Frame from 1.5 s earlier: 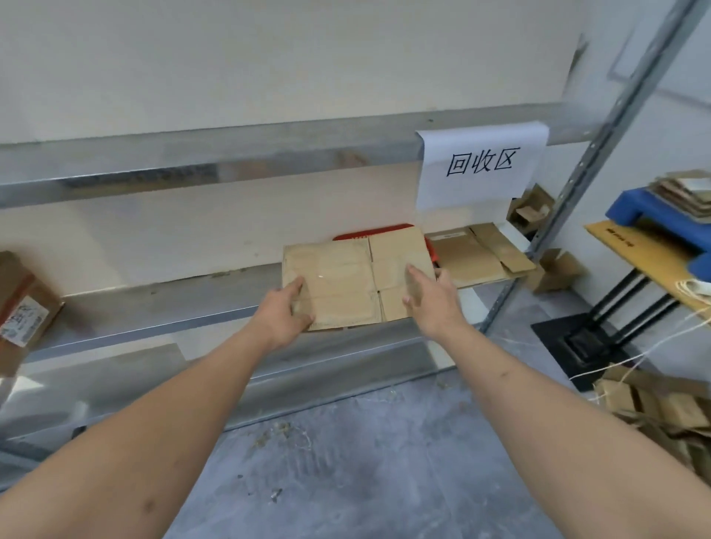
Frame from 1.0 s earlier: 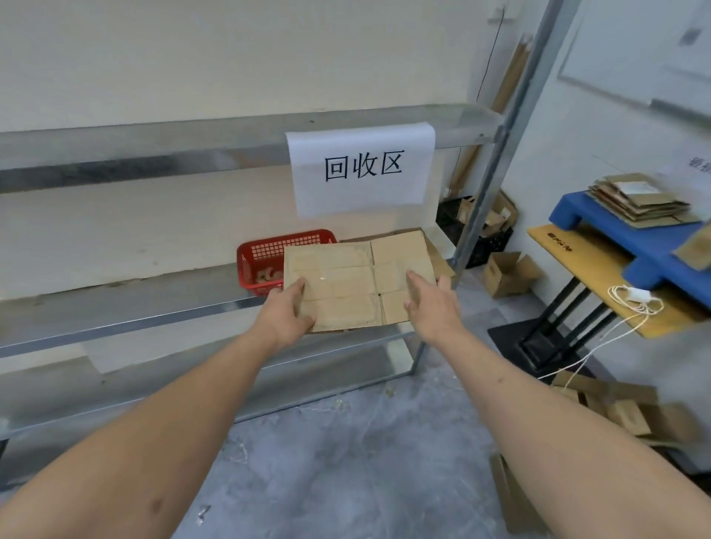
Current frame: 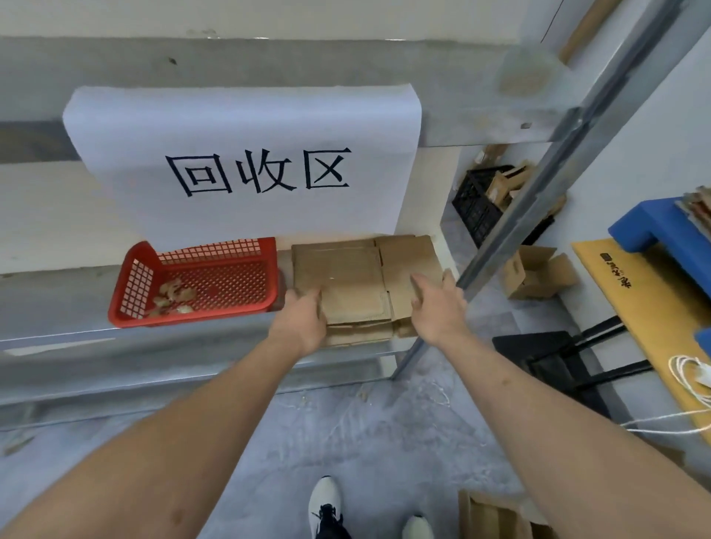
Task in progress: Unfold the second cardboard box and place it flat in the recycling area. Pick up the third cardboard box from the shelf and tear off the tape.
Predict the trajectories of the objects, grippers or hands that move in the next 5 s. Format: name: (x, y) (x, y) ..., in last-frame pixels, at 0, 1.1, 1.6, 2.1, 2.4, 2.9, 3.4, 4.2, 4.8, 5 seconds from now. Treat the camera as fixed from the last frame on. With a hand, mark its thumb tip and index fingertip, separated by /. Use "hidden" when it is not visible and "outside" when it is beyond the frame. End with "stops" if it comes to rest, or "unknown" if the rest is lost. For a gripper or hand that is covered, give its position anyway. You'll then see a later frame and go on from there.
flattened brown cardboard box: (368, 280) (360, 277) (361, 262) stops
left hand: (316, 313)/(317, 289) (341, 310)/(337, 281) (307, 372)/(288, 331) outside outside outside outside outside outside outside
right hand: (423, 296)/(415, 273) (377, 306)/(377, 288) (334, 353)/(333, 304) outside outside outside outside outside outside outside

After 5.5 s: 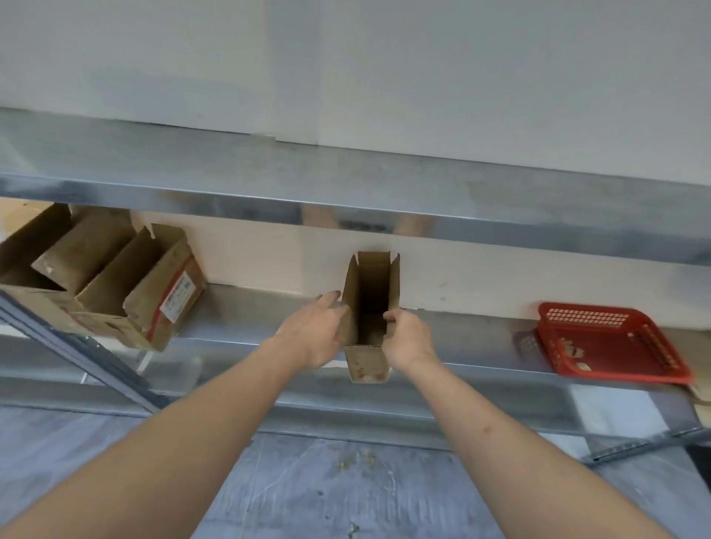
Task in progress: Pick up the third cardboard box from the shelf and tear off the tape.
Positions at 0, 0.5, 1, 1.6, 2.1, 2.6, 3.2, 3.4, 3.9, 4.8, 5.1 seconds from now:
narrow cardboard box with red print: (370, 315) (381, 316) (389, 314) (353, 334) (355, 318) (354, 329) (362, 327) (359, 328) (358, 330) (352, 326) (357, 324)
left hand: (340, 330)/(347, 302) (364, 340)/(357, 330) (335, 344)/(362, 324) (314, 323)/(330, 310) (328, 297)/(326, 280) (374, 348)/(391, 293) (385, 330)/(406, 289) (385, 327)/(412, 296) (381, 329)/(416, 297) (396, 321)/(405, 282) (396, 316)/(403, 276)
right hand: (392, 344)/(389, 314) (387, 347)/(407, 320) (352, 356)/(384, 306) (400, 342)/(398, 313) (410, 340)/(408, 320) (413, 333)/(403, 327) (426, 310)/(418, 305) (423, 310)/(418, 310) (418, 309)/(415, 315) (424, 299)/(421, 294) (433, 299)/(427, 294)

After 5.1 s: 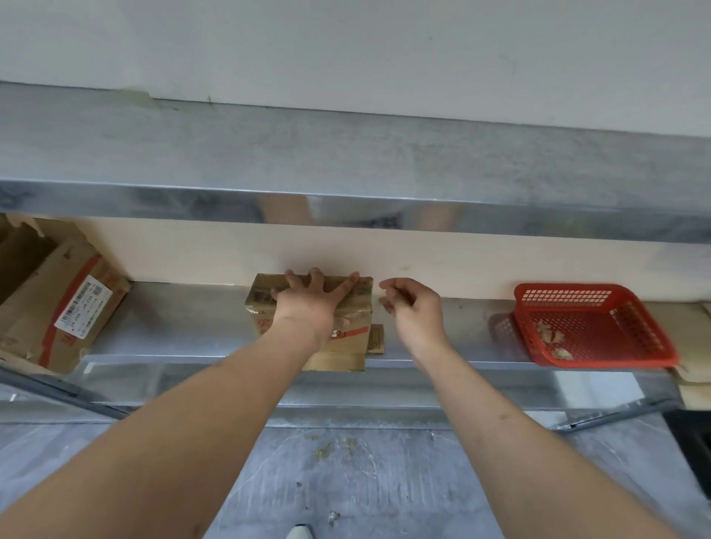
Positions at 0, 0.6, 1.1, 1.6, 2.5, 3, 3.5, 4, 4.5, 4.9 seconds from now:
narrow cardboard box with red print: (315, 318) (315, 316) (317, 319) (319, 319) (317, 326) (324, 330) (334, 326) (368, 325) (457, 322) (477, 322)
left hand: (348, 315)/(355, 267) (349, 315)/(357, 265) (357, 312)/(358, 267) (360, 309)/(356, 264) (339, 317)/(348, 276) (344, 322)/(353, 281) (353, 317)/(360, 278) (388, 321)/(397, 281) (482, 316)/(484, 275) (498, 314)/(499, 277)
right hand: (391, 294)/(382, 289) (376, 289)/(377, 300) (378, 309)/(379, 309) (377, 301)/(373, 295) (378, 302)/(379, 305) (380, 302)/(382, 302) (398, 300)/(401, 300) (440, 301)/(434, 295) (537, 303)/(529, 295) (571, 301)/(567, 297)

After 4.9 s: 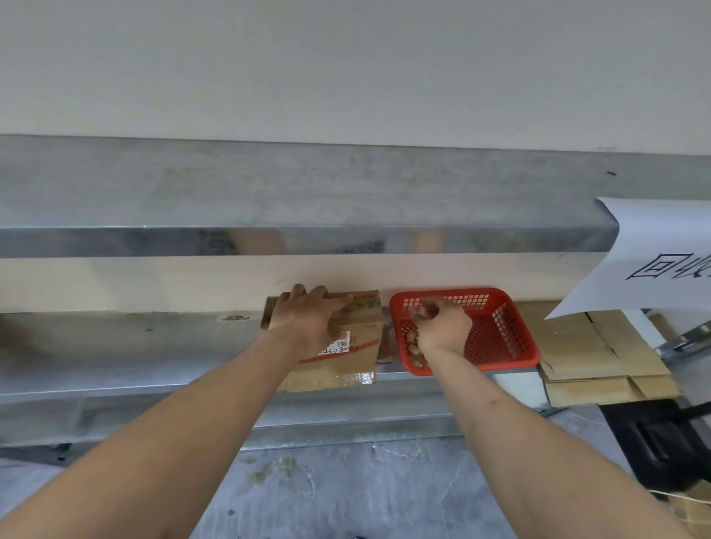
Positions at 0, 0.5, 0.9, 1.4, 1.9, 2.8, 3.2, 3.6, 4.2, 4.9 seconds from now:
narrow cardboard box with red print: (327, 337) (328, 337) (328, 338) (313, 345) (265, 358) (255, 354) (253, 353) (253, 353) (255, 354) (244, 332)
left hand: (346, 327)/(350, 289) (346, 324)/(350, 287) (346, 325)/(350, 288) (325, 337)/(335, 293) (289, 336)/(261, 293) (261, 326)/(268, 295) (258, 327)/(268, 297) (259, 327)/(268, 298) (264, 321)/(263, 292) (264, 312)/(283, 288)
right hand: (421, 309)/(419, 306) (420, 326)/(416, 324) (426, 329)/(418, 324) (360, 309)/(361, 317) (310, 322)/(305, 310) (303, 338)/(296, 337) (302, 344)/(299, 343) (301, 343)/(297, 348) (332, 322)/(324, 325) (300, 292)/(312, 289)

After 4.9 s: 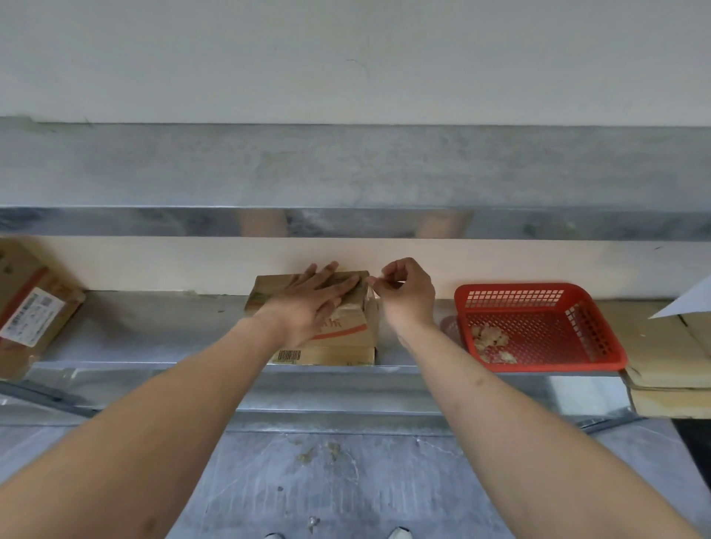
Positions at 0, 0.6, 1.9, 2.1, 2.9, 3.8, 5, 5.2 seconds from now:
left hand: (336, 298)/(353, 275) (354, 299)/(370, 282) (353, 308)/(366, 283) (351, 310)/(366, 288) (354, 308)/(367, 287) (353, 302)/(367, 284) (339, 304)/(356, 278) (338, 303)/(358, 279)
right hand: (371, 279)/(384, 277) (379, 278)/(382, 287) (367, 300)/(379, 306) (374, 302)/(385, 311) (374, 300)/(371, 294) (384, 307)/(368, 284) (365, 305)/(353, 296) (366, 307)/(352, 302)

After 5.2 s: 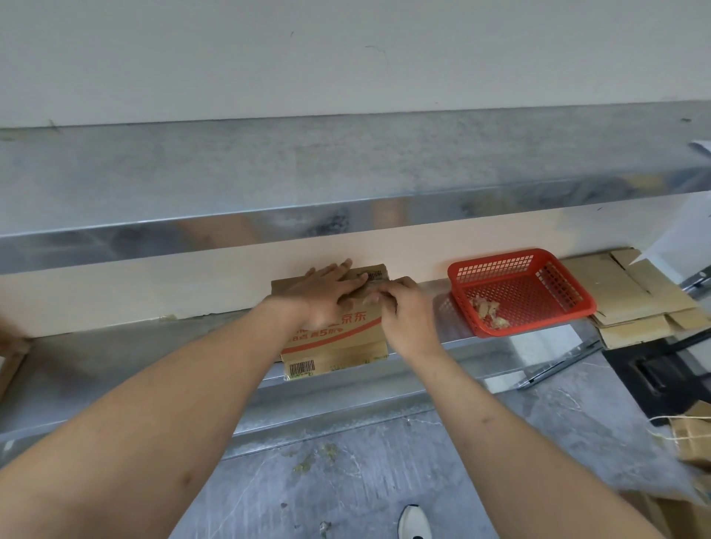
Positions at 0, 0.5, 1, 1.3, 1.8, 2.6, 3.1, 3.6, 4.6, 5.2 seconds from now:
narrow cardboard box with red print: (331, 320) (345, 327) (401, 321) (406, 319) (401, 326) (362, 342) (361, 345) (362, 338) (370, 338) (369, 327)
strip of clear packing tape: hidden hidden hidden hidden hidden (397, 368) (391, 362) (390, 353) (390, 350) (357, 347)
left hand: (353, 299)/(366, 271) (361, 321)/(379, 283) (412, 314)/(424, 274) (416, 311)/(424, 271) (417, 314)/(411, 269) (350, 316)/(332, 292) (367, 334)/(340, 293) (377, 349)/(346, 306) (390, 369)/(359, 304) (386, 375)/(326, 310)
right hand: (385, 298)/(369, 295) (406, 301)/(404, 297) (491, 283)/(490, 282) (494, 285)/(488, 283) (449, 288)/(438, 289) (390, 364)/(390, 346) (398, 368)/(407, 349) (406, 347)/(396, 347) (395, 343)/(394, 336) (361, 337)/(365, 335)

